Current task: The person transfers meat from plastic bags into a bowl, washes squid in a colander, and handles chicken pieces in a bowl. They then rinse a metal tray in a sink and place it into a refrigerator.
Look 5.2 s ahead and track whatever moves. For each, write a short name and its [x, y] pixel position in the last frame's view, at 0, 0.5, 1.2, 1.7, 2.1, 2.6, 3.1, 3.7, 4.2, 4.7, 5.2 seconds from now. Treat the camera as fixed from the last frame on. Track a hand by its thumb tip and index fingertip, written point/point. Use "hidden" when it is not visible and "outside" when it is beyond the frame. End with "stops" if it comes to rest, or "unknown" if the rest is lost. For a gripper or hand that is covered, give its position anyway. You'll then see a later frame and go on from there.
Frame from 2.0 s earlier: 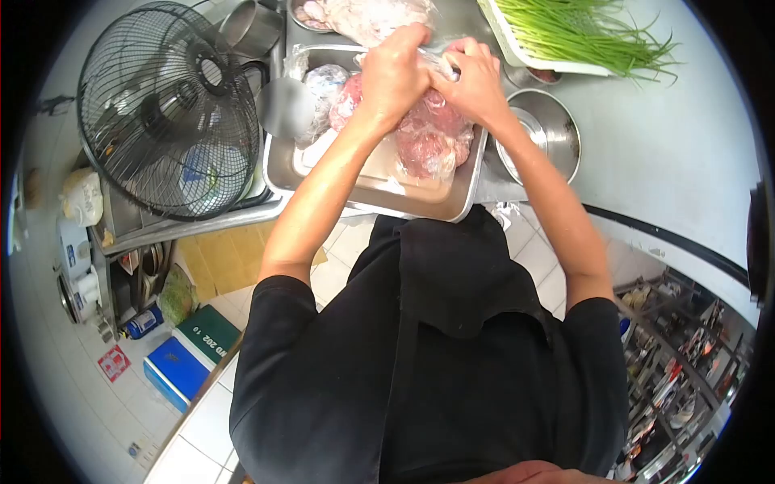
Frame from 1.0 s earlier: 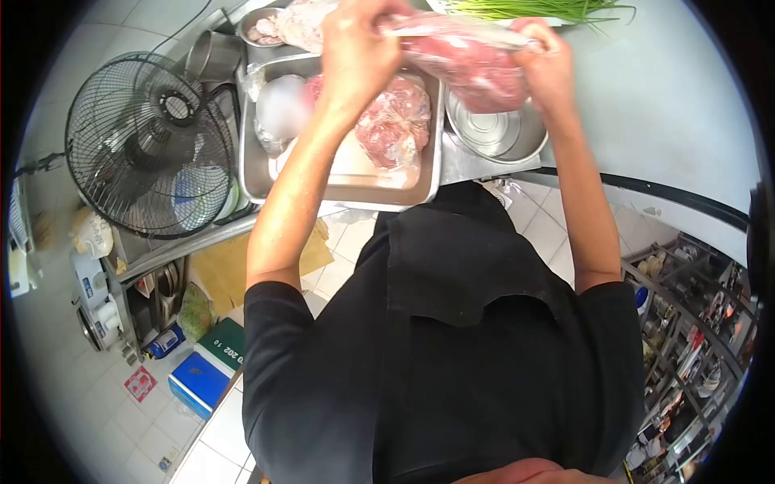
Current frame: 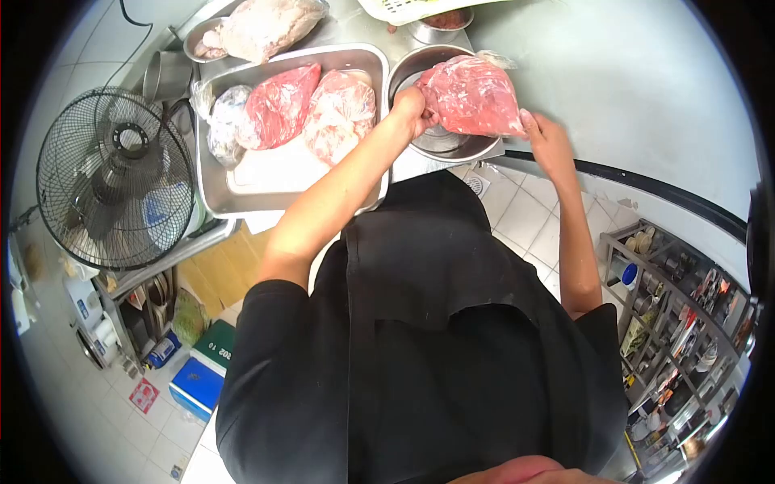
clear plastic bag of sliced red meat: [472, 94] [466, 103] [441, 93] [463, 99] [432, 109] [449, 93] [459, 85] [462, 109] [462, 105] [460, 103] [452, 101]
left hand: [421, 83]/[440, 72] [459, 113]/[470, 81] [477, 136]/[478, 133] [454, 52]/[457, 56] [433, 56]/[429, 45] [422, 79]/[418, 50] [404, 86]/[409, 74] [449, 75]/[453, 57] [452, 95]/[447, 72] [451, 82]/[458, 66] [439, 79]/[446, 65]
right hand: [520, 115]/[525, 117] [497, 127]/[505, 122] [539, 125]/[542, 124] [451, 105]/[450, 61] [436, 96]/[436, 88] [489, 64]/[490, 63] [512, 48]/[502, 51] [473, 65]/[463, 51] [487, 91]/[486, 92] [472, 105]/[473, 95] [459, 91]/[452, 78]

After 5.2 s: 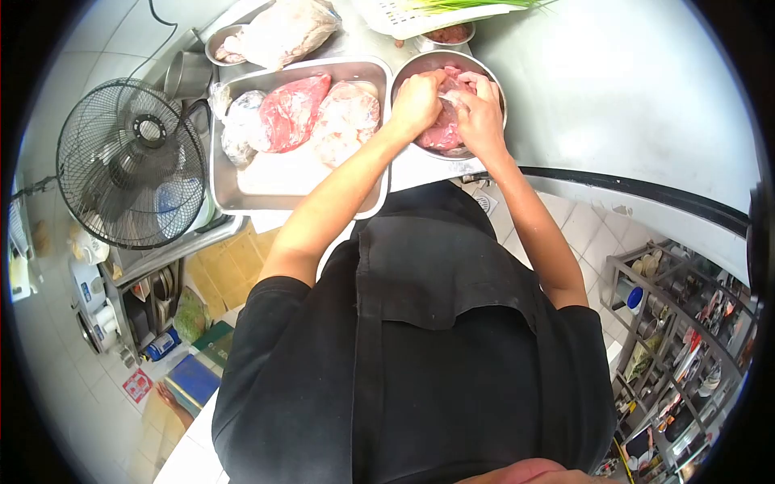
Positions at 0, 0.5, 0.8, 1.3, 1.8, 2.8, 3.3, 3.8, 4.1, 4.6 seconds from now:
clear plastic bag of sliced red meat: [449, 111] [452, 101] [450, 111] [447, 111] [460, 115] [461, 109] [464, 111] [463, 101] [465, 102] [450, 112]
left hand: [438, 90]/[445, 77] [443, 105]/[449, 97] [431, 93]/[439, 81] [429, 99]/[444, 90] [445, 117]/[457, 104] [444, 125]/[426, 127] [418, 146]/[404, 145] [470, 129]/[472, 110] [467, 115]/[456, 127] [438, 119]/[433, 125]
right hand: [455, 101]/[449, 88] [468, 76]/[475, 74] [452, 89]/[453, 81] [459, 82]/[455, 76] [480, 66]/[470, 56] [492, 64]/[490, 53] [512, 64]/[509, 57] [459, 37]/[465, 33] [508, 43]/[501, 40] [523, 45]/[515, 36]

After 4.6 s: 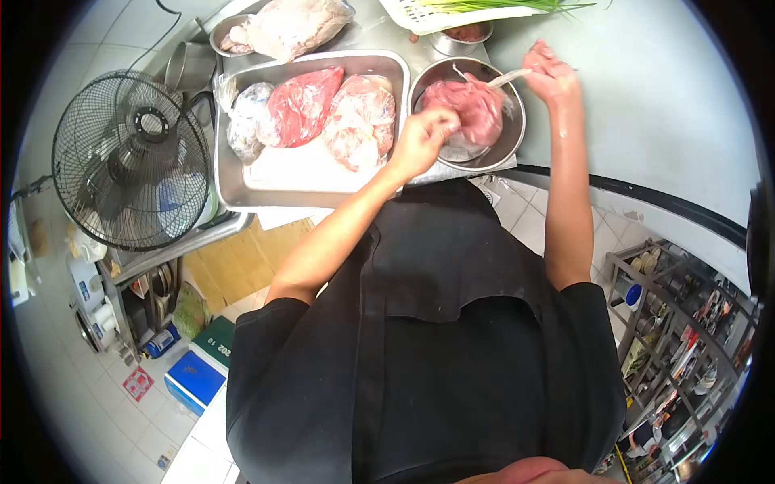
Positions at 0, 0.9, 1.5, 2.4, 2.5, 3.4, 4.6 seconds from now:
clear plastic bag of sliced red meat: [470, 111] [349, 87] [284, 167] [271, 172] stops
clear plastic bag of pale pink meat: [360, 121] [360, 121] [360, 121] [354, 142] [355, 148] [327, 145] [342, 137]
left hand: [462, 119]/[456, 125] [302, 61]/[311, 52] [272, 165]/[272, 138] [345, 121]/[359, 98] [346, 128]/[361, 103] [293, 124]/[292, 116] [331, 139]/[322, 124]
right hand: [543, 48]/[536, 39] [562, 25]/[542, 3] [368, 130]/[377, 125] [359, 122]/[354, 120] [348, 126]/[349, 128] [361, 160]/[360, 152] [320, 94]/[312, 85]

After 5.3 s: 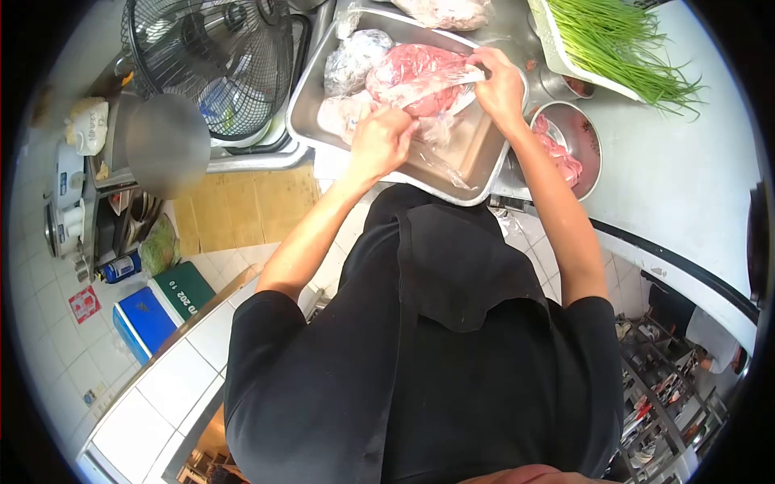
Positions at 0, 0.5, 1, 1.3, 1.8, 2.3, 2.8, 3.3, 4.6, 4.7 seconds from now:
clear plastic bag of pale pink meat: [430, 99] [525, 55] [620, 141] [609, 167] [591, 145] [605, 143] [582, 149] [570, 135] [403, 125] [410, 135]
left hand: [414, 123]/[411, 122] [444, 25]/[441, 1] [565, 73]/[573, 76] [587, 147]/[610, 147] [562, 139]/[573, 136] [604, 151]/[618, 124] [572, 144]/[580, 112] [555, 124]/[558, 116] [367, 98]/[369, 93] [381, 114]/[382, 105]
right hand: [469, 66]/[472, 60] [590, 55]/[587, 49] [647, 148]/[645, 150] [652, 148]/[653, 152] [624, 137]/[624, 142] [634, 115]/[630, 112] [599, 135]/[598, 130] [614, 125]/[613, 121] [588, 87]/[596, 91] [609, 90]/[610, 90]

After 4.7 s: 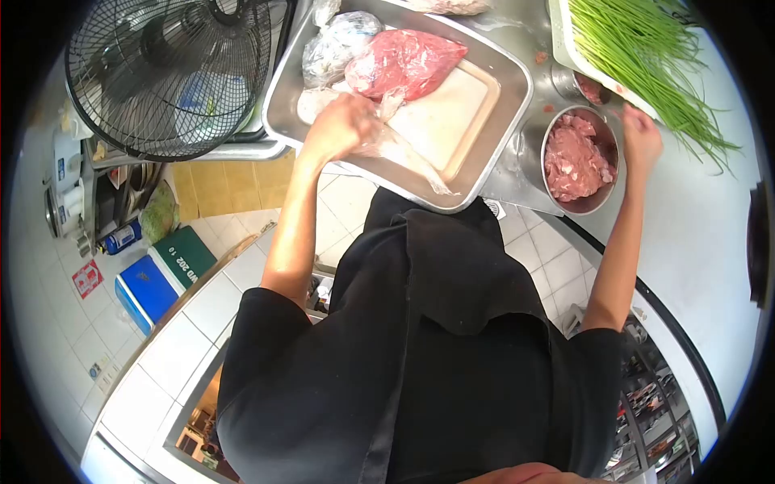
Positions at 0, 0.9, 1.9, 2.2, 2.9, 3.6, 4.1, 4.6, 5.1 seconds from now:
clear plastic bag of pale pink meat: [385, 140] [433, 164] stops
clear plastic bag of dark red meat: [403, 65] [426, 80] [427, 101] [422, 98] [402, 118] [455, 116] [595, 175] [596, 167] [584, 157]
left hand: [357, 114]/[359, 104] [441, 43]/[448, 26] [413, 111]/[448, 91] [396, 111]/[413, 97] [363, 149]/[363, 143] [510, 137]/[482, 134] [619, 160]/[606, 153] [583, 164]/[582, 144] [582, 177]/[586, 160]
right hand: [627, 106]/[629, 105] [546, 149]/[551, 129] [460, 80]/[448, 56] [454, 68]/[448, 50] [448, 100]/[453, 93] [532, 106]/[520, 83] [609, 206]/[585, 195] [623, 213]/[616, 214] [604, 173]/[619, 161]

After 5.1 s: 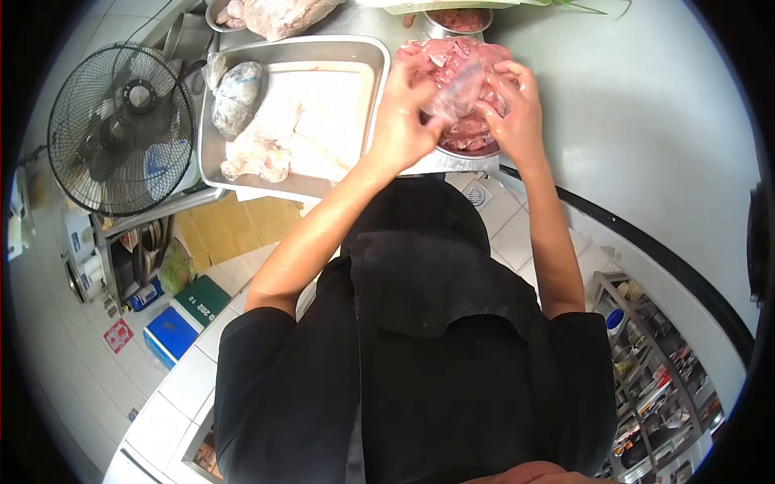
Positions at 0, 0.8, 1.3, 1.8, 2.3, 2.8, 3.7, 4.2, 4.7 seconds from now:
clear plastic bag of sliced red meat: [257, 157] [257, 157] [257, 157] [257, 157] [257, 157] [257, 157] [296, 122] [265, 111] [195, 233]
clear plastic bag of pale pink meat: [321, 157] [321, 157] [321, 157] [321, 157] hidden hidden [266, 139] [251, 129] [183, 211]
clear plastic bag of dark red meat: [460, 90] [471, 122] [474, 131] [479, 144] [505, 104] [305, 100] [248, 147] [245, 136] [182, 208]
translucent white trash bag: hidden hidden hidden hidden hidden hidden [214, 217] [299, 185] [326, 155]
left hand: [441, 108]/[433, 88] [444, 146]/[446, 146] [436, 143]/[446, 136] [451, 137]/[465, 122] [492, 75]/[494, 65] [258, 110]/[258, 100] [230, 167]/[236, 136] [291, 213]/[294, 209] [322, 186]/[321, 188]
right hand: [482, 93]/[488, 69] [410, 72]/[407, 59] [453, 67]/[443, 48] [503, 142]/[505, 109] [496, 79]/[494, 65] [462, 77]/[461, 51] [258, 163]/[259, 125] [246, 146]/[249, 132] [192, 179]/[190, 169]

